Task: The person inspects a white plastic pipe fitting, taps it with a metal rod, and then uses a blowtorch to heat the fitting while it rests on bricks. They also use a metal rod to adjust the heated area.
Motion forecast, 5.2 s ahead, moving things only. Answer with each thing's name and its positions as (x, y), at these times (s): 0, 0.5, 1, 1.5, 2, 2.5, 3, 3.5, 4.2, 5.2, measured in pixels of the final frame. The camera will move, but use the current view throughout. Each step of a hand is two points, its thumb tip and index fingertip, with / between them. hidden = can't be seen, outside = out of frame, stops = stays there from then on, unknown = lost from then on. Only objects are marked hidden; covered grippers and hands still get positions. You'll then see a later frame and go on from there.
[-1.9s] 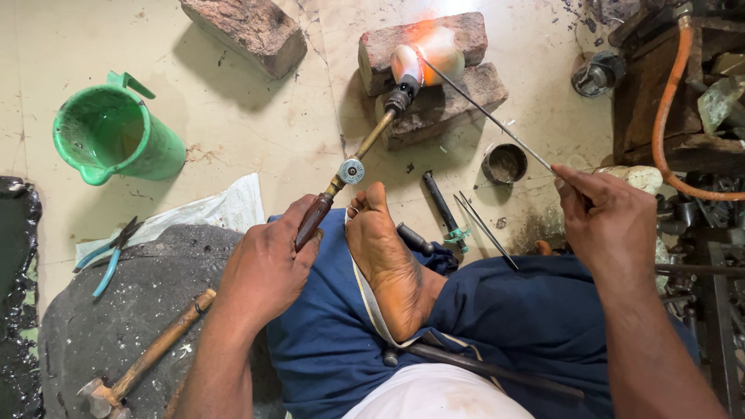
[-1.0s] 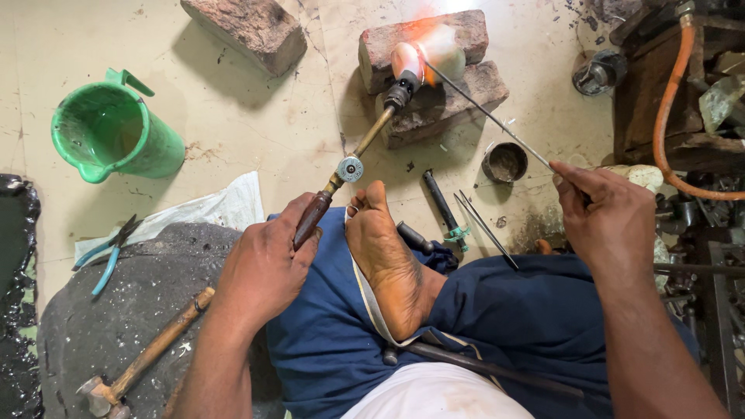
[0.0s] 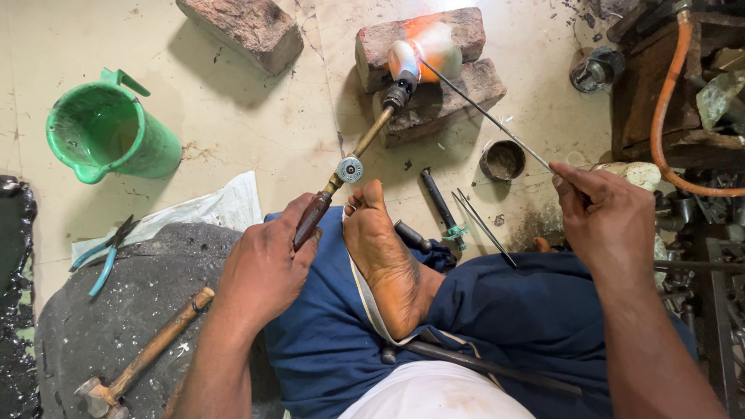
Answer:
brass blowtorch with brown handle: (346, 170) (345, 170) (346, 173) (344, 171) (326, 157) (277, 154) (327, 178) (357, 197) stops
thin metal rod with looped end: (508, 133) (508, 138) (507, 138) (507, 134) (517, 127) (476, 238) (497, 198) (494, 167) stops
left hand: (318, 233)/(307, 197) (319, 233)/(308, 195) (320, 236)/(308, 199) (317, 233)/(306, 197) (303, 225)/(291, 190) (276, 227)/(260, 193) (317, 245)/(300, 206) (337, 257)/(324, 217) stops
right hand: (559, 177)/(557, 163) (558, 182)/(555, 170) (558, 183)/(556, 171) (558, 178)/(555, 165) (565, 175)/(562, 164) (518, 294)/(512, 270) (538, 275)/(540, 252) (523, 224)/(524, 202) stops

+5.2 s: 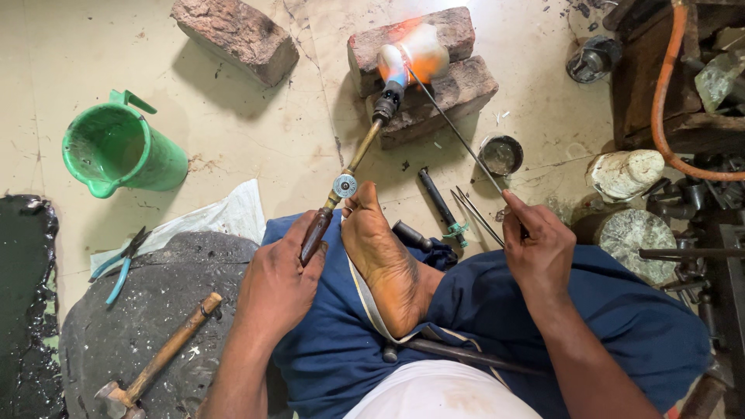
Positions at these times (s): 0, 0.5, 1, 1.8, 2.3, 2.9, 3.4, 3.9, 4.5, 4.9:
brass blowtorch with brown handle: (342, 186) (342, 186) (342, 184) (324, 176) (324, 176) (329, 183) (433, 232) (270, 127) (227, 106) (227, 110)
thin metal rod with looped end: (474, 156) (472, 158) (473, 155) (475, 160) (475, 162) (463, 247) (447, 227) stops
metal tweezers: (480, 218) (480, 218) (480, 218) (480, 218) (480, 218) (480, 218) (480, 218) (480, 218) (480, 218) (472, 195)
left hand: (323, 246)/(308, 212) (324, 245)/(310, 210) (323, 244)/(309, 208) (310, 242)/(295, 209) (309, 241)/(294, 209) (314, 250)/(302, 212) (386, 311)/(379, 255) (262, 178)/(247, 158) (236, 146)/(200, 123) (281, 203)/(227, 173)
right hand: (509, 210)/(508, 189) (508, 212)/(505, 192) (507, 210)/(505, 190) (508, 216)/(506, 196) (508, 217)/(506, 198) (489, 299)/(480, 267) (412, 271)/(410, 238) (322, 203)/(334, 134) (472, 247)/(479, 228) (471, 206)/(481, 191)

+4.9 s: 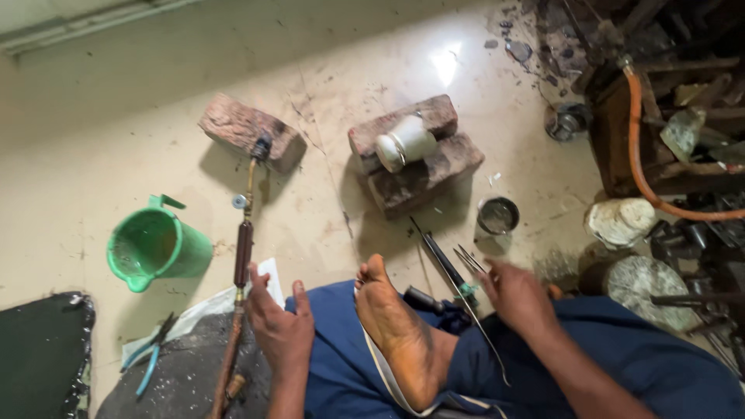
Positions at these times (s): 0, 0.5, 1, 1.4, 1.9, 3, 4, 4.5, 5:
metal tweezers: (475, 264) (482, 249) (390, 190) (368, 181) (377, 169) (421, 126) (408, 120) (443, 134) (464, 156)
white flared cup-shaped fitting: (405, 143) (405, 143) (405, 143) (405, 143) (408, 136) (429, 119) (413, 121) (419, 124) (424, 136)
left hand: (299, 285)/(250, 263) (318, 284)/(289, 264) (315, 280)/(292, 263) (313, 279)/(292, 263) (312, 280)/(291, 266) (310, 279)/(289, 263) (308, 276)/(285, 260) (309, 277)/(287, 261) (310, 281)/(290, 265)
right hand: (477, 271)/(485, 255) (481, 260)/(482, 245) (404, 209)/(405, 203) (381, 188)/(382, 186) (394, 181)/(394, 180) (460, 137)/(459, 129) (457, 118)/(455, 117) (478, 142)/(476, 136) (483, 161)/(483, 159)

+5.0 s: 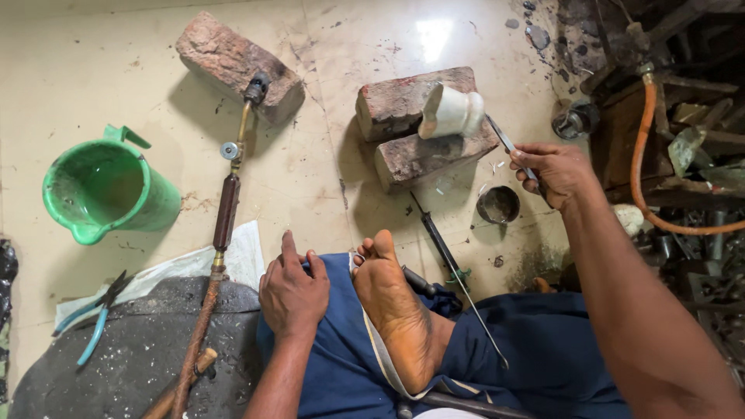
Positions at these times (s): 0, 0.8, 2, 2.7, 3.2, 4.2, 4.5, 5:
metal tweezers: (508, 143) (544, 204) (481, 139) (472, 135) (471, 133) (506, 149) (497, 139) (481, 143)
right hand: (511, 151)/(508, 148) (559, 223)/(558, 211) (478, 170)/(487, 138) (465, 176)/(480, 143) (463, 174)/(474, 138) (519, 169)/(516, 156) (511, 155)/(507, 145) (501, 160)/(497, 146)

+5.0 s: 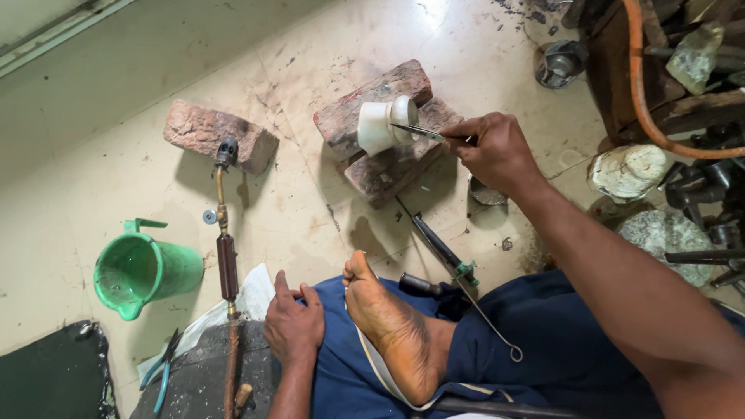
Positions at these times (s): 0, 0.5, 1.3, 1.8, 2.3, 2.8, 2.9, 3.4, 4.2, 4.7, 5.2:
metal tweezers: (425, 133) (429, 143) (438, 151) (442, 149) (437, 149) (439, 145) (439, 144) (430, 146) (406, 121) (415, 128) (429, 136)
white flared cup-shaped fitting: (387, 125) (391, 129) (400, 131) (400, 129) (399, 131) (399, 128) (399, 129) (398, 131) (368, 114) stops
right hand: (450, 143)/(444, 129) (450, 156)/(448, 146) (454, 168)/(449, 166) (458, 165)/(454, 162) (450, 163)/(447, 160) (451, 157)/(447, 154) (452, 157)/(448, 154) (445, 161)/(440, 156) (417, 131)/(413, 126) (422, 132)/(419, 131) (446, 144)/(442, 144)

